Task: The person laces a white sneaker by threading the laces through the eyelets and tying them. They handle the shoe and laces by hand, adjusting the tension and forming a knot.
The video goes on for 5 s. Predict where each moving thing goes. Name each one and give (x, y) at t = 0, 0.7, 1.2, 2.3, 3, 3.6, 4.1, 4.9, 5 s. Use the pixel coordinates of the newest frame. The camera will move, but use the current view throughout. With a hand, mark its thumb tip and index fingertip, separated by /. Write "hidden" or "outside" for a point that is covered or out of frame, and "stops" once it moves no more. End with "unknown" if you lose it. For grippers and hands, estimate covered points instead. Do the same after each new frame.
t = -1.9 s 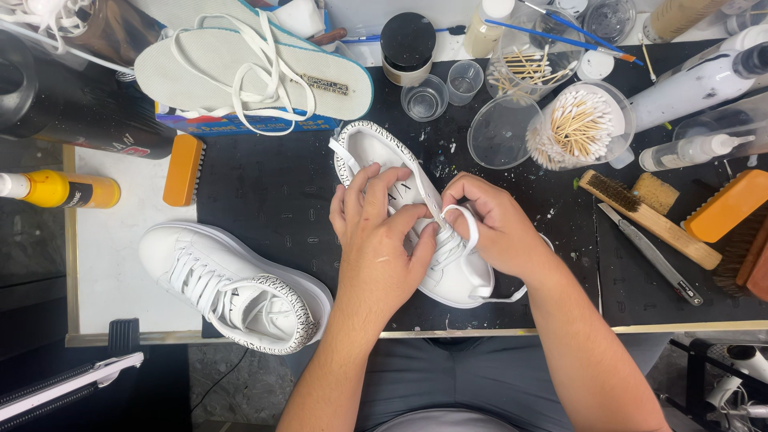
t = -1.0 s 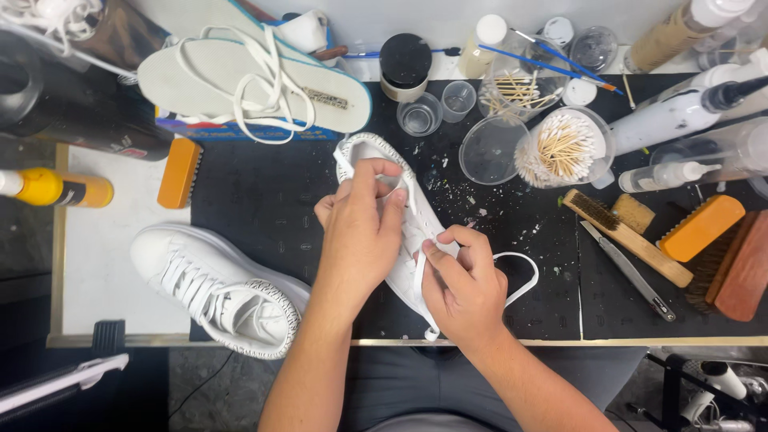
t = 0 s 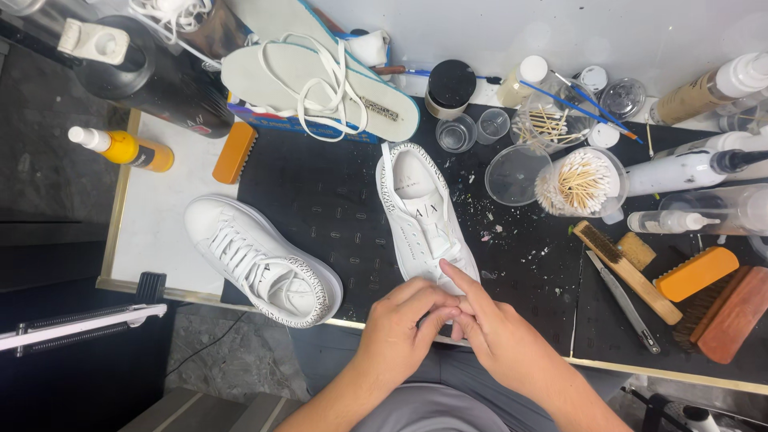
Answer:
white flat shoelace: (442, 262) (442, 288) (485, 310) (433, 282) (423, 278) (423, 278) (427, 265) (446, 259) (460, 247)
left hand: (450, 308)/(451, 299) (69, 292)/(94, 288) (380, 279)/(401, 258) (419, 285)/(391, 220) (417, 271)/(411, 264) (423, 273)/(415, 268) (427, 264)/(424, 245) (426, 269)/(426, 245) (423, 269)/(426, 244)
right hand: (459, 324)/(446, 264) (536, 286)/(543, 278) (524, 323)/(524, 310) (423, 276)/(420, 265) (446, 267)/(439, 255) (445, 268)/(437, 255) (439, 264)/(433, 253) (476, 244)/(471, 236) (509, 225)/(506, 224)

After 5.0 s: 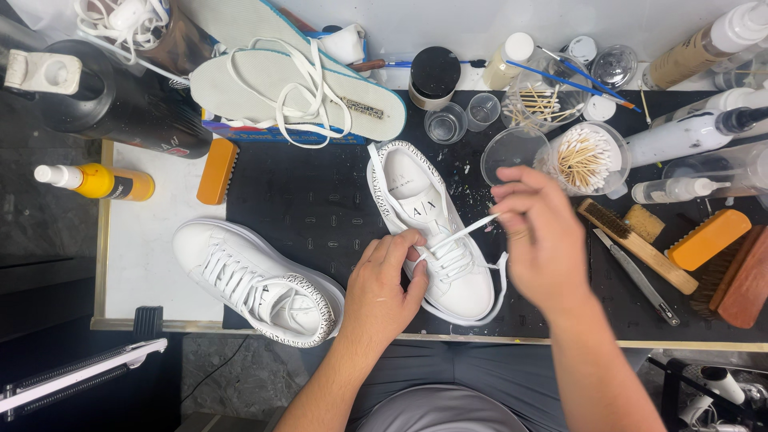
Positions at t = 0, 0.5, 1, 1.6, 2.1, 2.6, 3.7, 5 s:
white flat shoelace: (456, 240) (463, 247) (472, 246) (494, 242) (519, 248) (464, 248) (461, 238) (462, 235)
left hand: (421, 266)/(420, 240) (465, 330)/(454, 294) (474, 325)/(473, 306) (471, 314)/(449, 300) (475, 307)/(447, 300) (440, 287)/(443, 275) (436, 265)/(436, 257) (451, 271)/(448, 231)
right hand: (504, 211)/(501, 210) (515, 202)/(503, 197) (547, 194)/(536, 185) (650, 197)/(637, 204) (751, 235)/outside (485, 263)/(490, 230) (474, 221)/(484, 212) (491, 222)/(503, 214)

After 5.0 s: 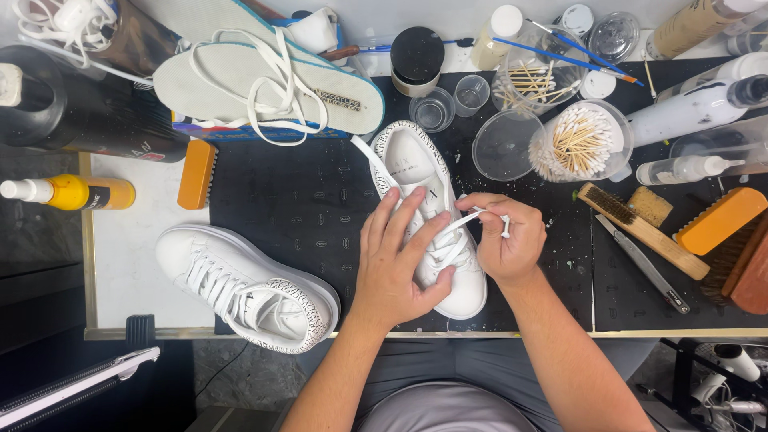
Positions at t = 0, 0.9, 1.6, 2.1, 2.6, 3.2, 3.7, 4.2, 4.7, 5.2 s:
white flat shoelace: (456, 228) (477, 216) (450, 229) (450, 230) (452, 222) (457, 215) (469, 212) (457, 233) (455, 231) (460, 225)
left hand: (445, 267)/(439, 226) (429, 259)/(434, 243) (423, 246)/(418, 244) (425, 246)/(424, 245) (421, 244)/(411, 229) (462, 186)/(453, 160) (453, 242)/(448, 217) (449, 250)/(439, 244) (447, 251)/(446, 239) (450, 230)/(457, 214)
right hand: (485, 213)/(499, 205) (541, 185)/(557, 180) (461, 230)/(455, 211) (463, 217)/(475, 214) (466, 196)/(474, 192) (478, 189)/(488, 186) (485, 187)/(507, 171) (457, 249)/(465, 232) (455, 240)/(466, 226) (470, 231)/(477, 220)

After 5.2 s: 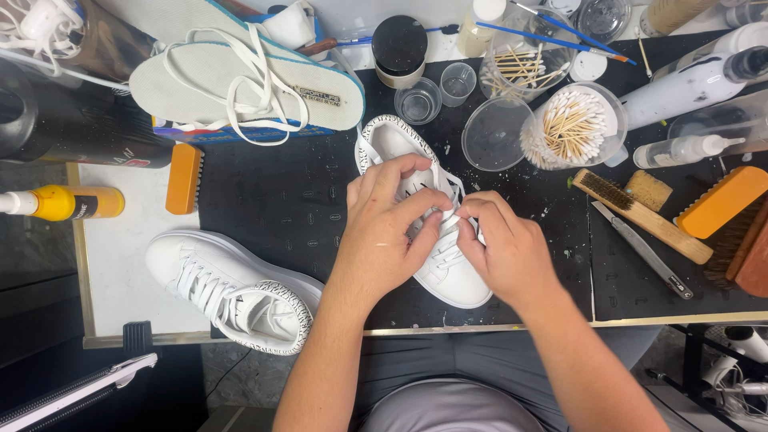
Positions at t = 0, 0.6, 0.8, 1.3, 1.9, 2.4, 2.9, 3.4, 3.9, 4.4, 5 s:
white flat shoelace: (449, 218) (449, 213) (445, 219) (445, 220) (451, 220) (460, 213) (463, 214) (461, 211) (453, 224) (452, 226) (450, 229)
left hand: (439, 224)/(444, 206) (439, 227)/(438, 217) (432, 211)/(427, 189) (428, 220)/(428, 202) (437, 225)/(427, 212) (424, 233)/(422, 223) (423, 234)/(428, 217) (437, 223)/(430, 210) (425, 253)/(426, 240) (422, 249)/(424, 231) (426, 258)/(433, 241)
right hand: (460, 224)/(466, 212) (453, 227)/(459, 215) (453, 228)/(458, 217) (458, 232)/(455, 220) (462, 215)/(461, 192) (504, 187)/(506, 182) (514, 187)/(517, 182) (505, 200)/(517, 184) (477, 255)/(476, 240) (468, 261)/(473, 235) (467, 257)/(464, 250)

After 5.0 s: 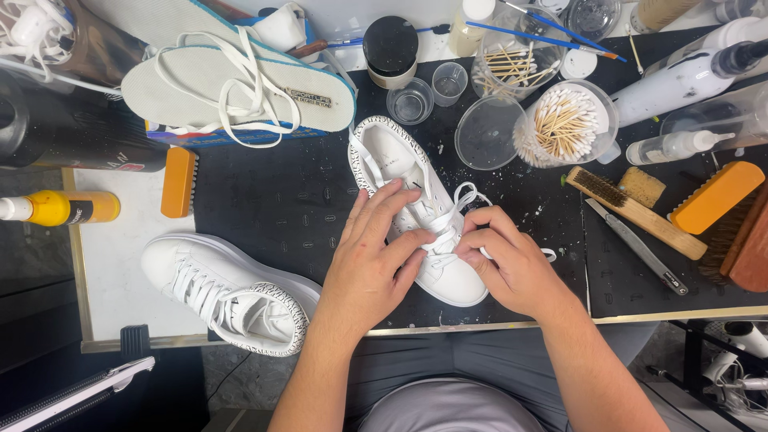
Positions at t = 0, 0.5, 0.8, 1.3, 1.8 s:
right hand: (465, 256)/(461, 249) (471, 244)/(473, 236) (475, 242)/(473, 234) stops

